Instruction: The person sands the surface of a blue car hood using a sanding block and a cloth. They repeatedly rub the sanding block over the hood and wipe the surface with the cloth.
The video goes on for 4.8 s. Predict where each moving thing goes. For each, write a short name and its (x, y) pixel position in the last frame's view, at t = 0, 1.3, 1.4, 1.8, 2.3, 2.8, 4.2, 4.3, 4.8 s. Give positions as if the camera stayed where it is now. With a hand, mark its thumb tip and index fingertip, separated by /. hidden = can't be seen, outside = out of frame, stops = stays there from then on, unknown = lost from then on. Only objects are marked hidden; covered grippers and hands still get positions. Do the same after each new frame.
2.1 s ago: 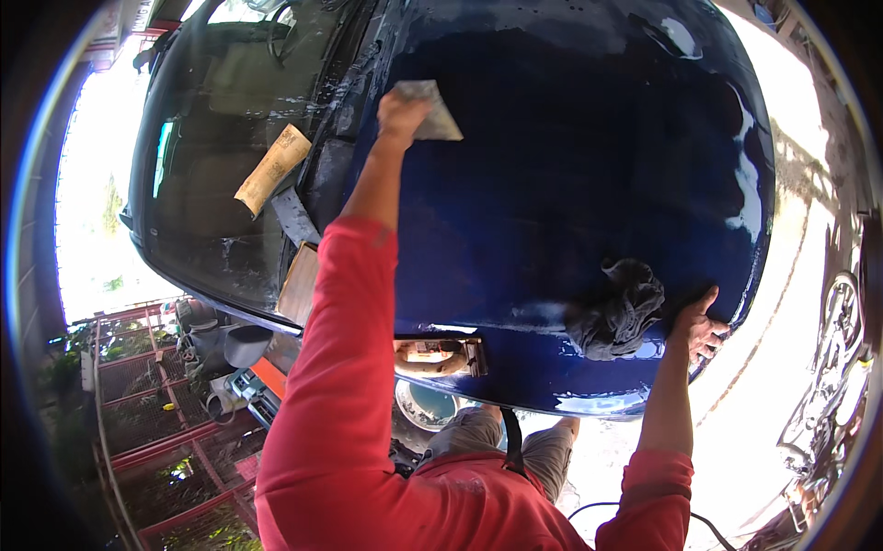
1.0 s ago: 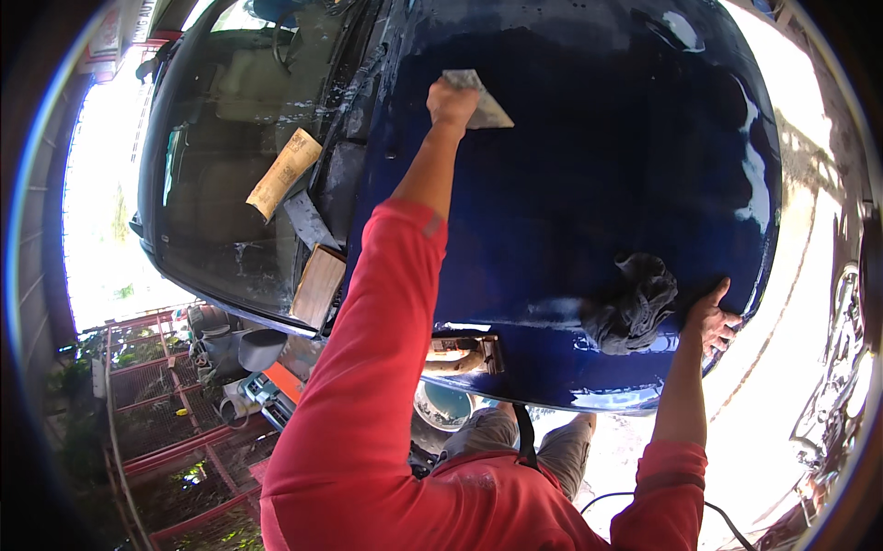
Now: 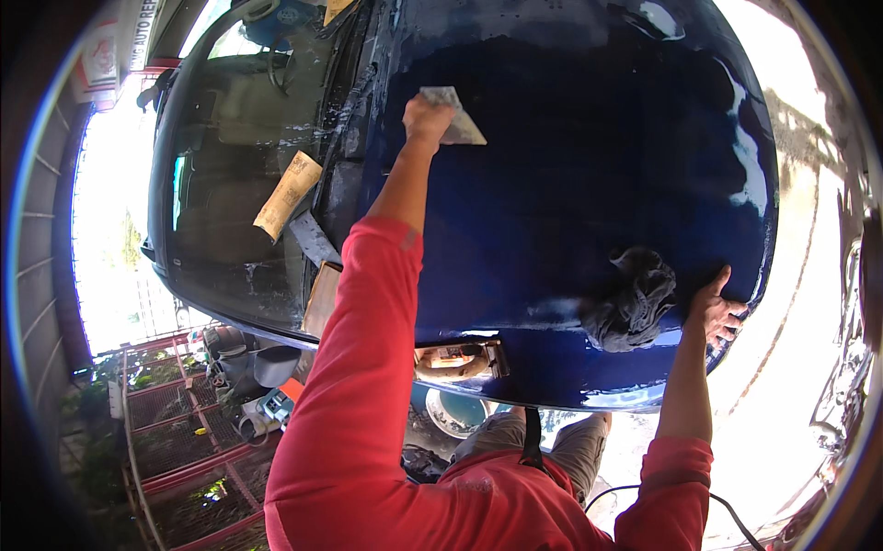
gray sandpaper-wrapped sanding pad: (453, 117) (499, 95) (455, 109) (450, 117) (443, 115) (383, 161) (404, 244) (405, 254) (409, 254)
left hand: (446, 117)/(438, 106) (491, 92)/(488, 78) (479, 98)/(480, 84) (467, 106)/(468, 94) (458, 103)/(457, 91) (390, 148)/(381, 141) (405, 219)/(401, 211) (403, 233)/(399, 224) (409, 254)/(402, 244)

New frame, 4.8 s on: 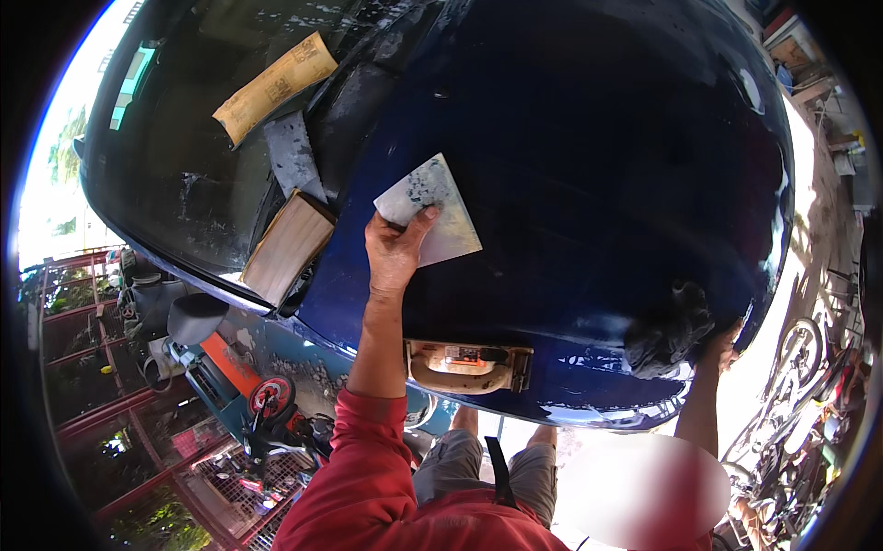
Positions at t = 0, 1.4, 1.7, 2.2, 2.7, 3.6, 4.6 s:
gray sandpaper-wrapped sanding pad: (432, 211) (445, 88) (434, 91) (448, 64) (470, 54) (434, 88) (432, 74)
left hand: (434, 210)/(423, 195) (432, 77)/(423, 57) (431, 71)/(418, 49) (439, 57)/(430, 31) (445, 62)/(432, 37) (426, 70)/(415, 43) (440, 53)/(430, 29)

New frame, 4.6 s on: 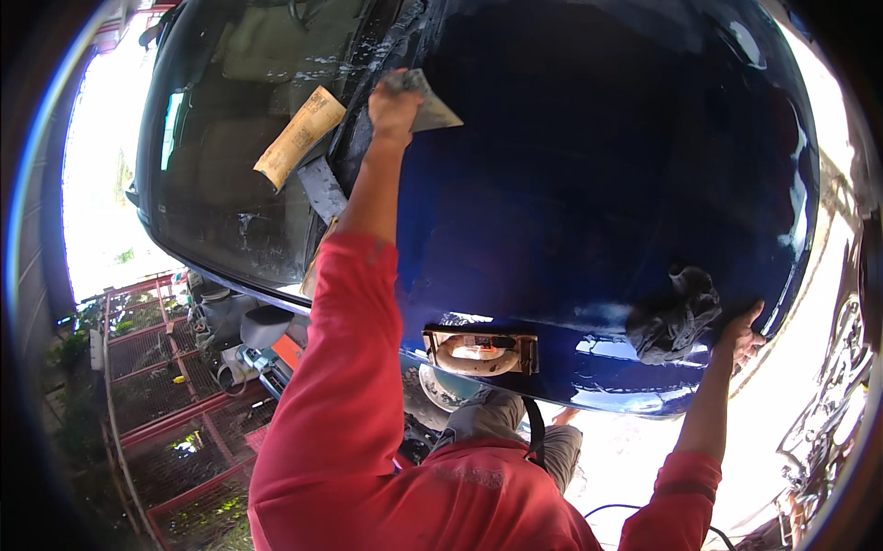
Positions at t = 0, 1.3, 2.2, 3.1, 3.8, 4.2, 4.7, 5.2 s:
gray sandpaper-wrapped sanding pad: (426, 102) (430, 117) (435, 112) (435, 94) (426, 103) (436, 86) (436, 78) (430, 98)
left hand: (427, 82)/(415, 61) (431, 102)/(420, 77) (427, 99)/(416, 80) (427, 91)/(413, 66) (419, 82)/(408, 58) (426, 76)/(417, 53) (423, 76)/(412, 54) (430, 78)/(420, 53)

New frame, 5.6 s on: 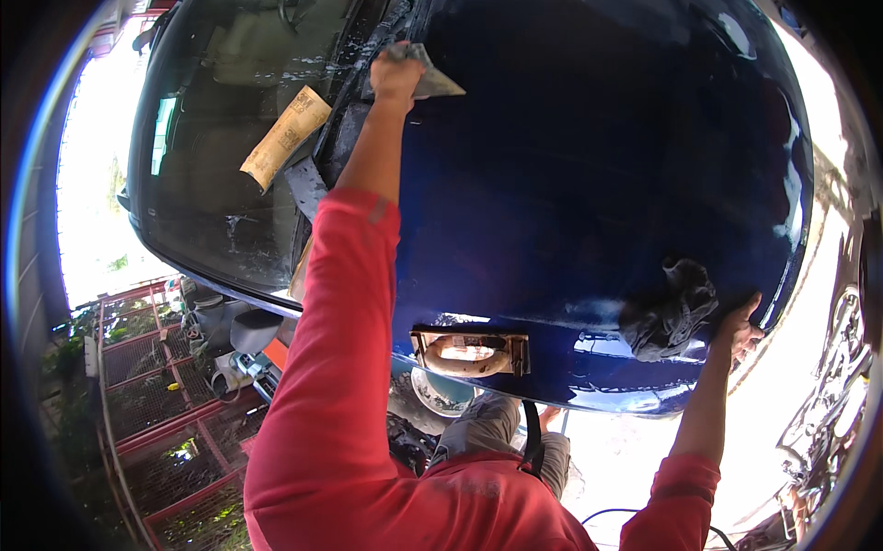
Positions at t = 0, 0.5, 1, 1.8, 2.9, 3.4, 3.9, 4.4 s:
gray sandpaper-wrapped sanding pad: (429, 74) (424, 63) (415, 85) (431, 85) (448, 56) (415, 131) (420, 123) (425, 125)
left hand: (420, 68)/(410, 44) (411, 66)/(403, 42) (425, 53)/(415, 32) (428, 68)/(421, 43) (440, 46)/(431, 25) (404, 124)/(398, 100) (408, 115)/(401, 92) (410, 105)/(400, 88)

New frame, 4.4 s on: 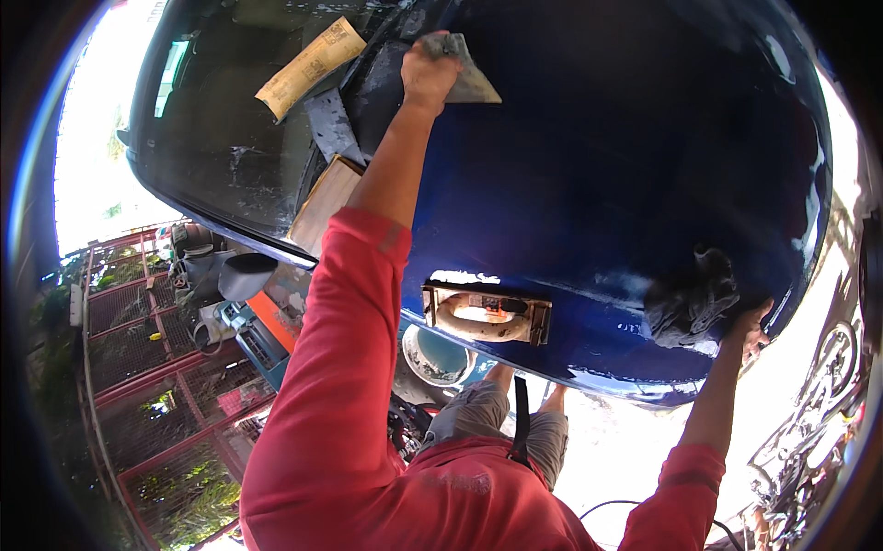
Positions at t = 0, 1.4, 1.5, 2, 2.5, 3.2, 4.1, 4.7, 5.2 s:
gray sandpaper-wrapped sanding pad: (465, 73) (609, 106) (654, 170) (430, 128) (446, 126) (445, 133) (424, 121) (433, 390) (448, 330)
dark gray cloth: (691, 299) (691, 299) (691, 299) (691, 299) (691, 299) (516, 29) (741, 355) (441, 402) hidden
left hand: (453, 50)/(444, 32) (604, 101)/(596, 85) (649, 164)/(645, 142) (434, 124)/(410, 124) (448, 124)/(417, 118) (448, 131)/(418, 120) (419, 112)/(401, 116) (419, 394)/(431, 376) (444, 332)/(448, 333)
right hand: (775, 295)/(768, 344) (776, 298)/(770, 347) (778, 299)/(770, 347) (773, 308)/(777, 341) (755, 318)/(766, 312) outside (763, 337)/(766, 344) (479, 411)/(482, 384) (689, 313)/(722, 292)

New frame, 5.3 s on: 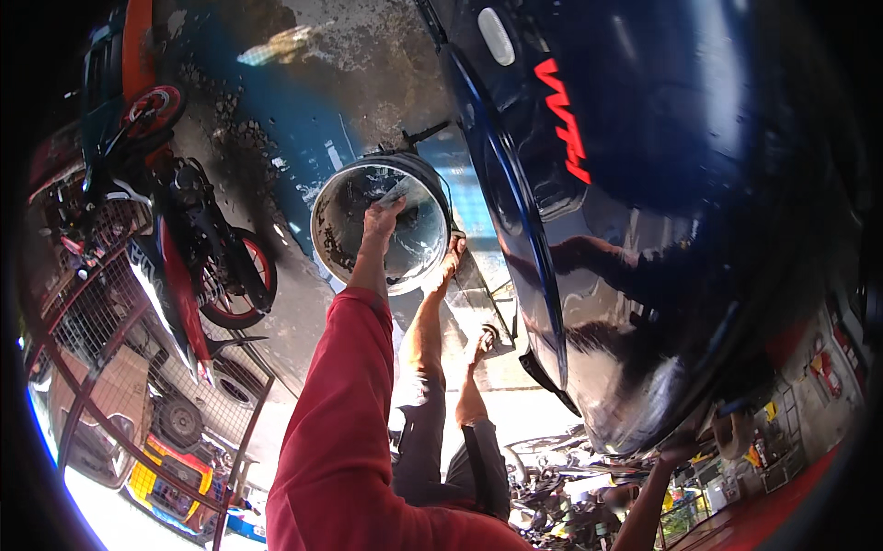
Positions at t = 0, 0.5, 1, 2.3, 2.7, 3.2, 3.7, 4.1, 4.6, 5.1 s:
gray sandpaper-wrapped sanding pad: (395, 200) (386, 231) (458, 464) (830, 260) (830, 253) (824, 229) (845, 277) (853, 219) hidden hidden
dark gray cloth: hidden hidden (496, 433) (837, 261) (794, 386) (735, 423) stops
left hand: (403, 198)/(397, 196) (382, 235)/(378, 235) (441, 480)/(474, 429) (848, 265)/(839, 232) (847, 259)/(838, 226) (841, 232)/(830, 195) (855, 289)/(854, 250) (860, 231)/(862, 202) unknown
right hand: (701, 435)/(712, 426) (705, 427)/(724, 424) (682, 433)/(696, 412) (853, 273)/(856, 263) (779, 379)/(785, 375) (697, 451)/(691, 433) (722, 416)/(706, 426) (714, 413)/(693, 428) stops

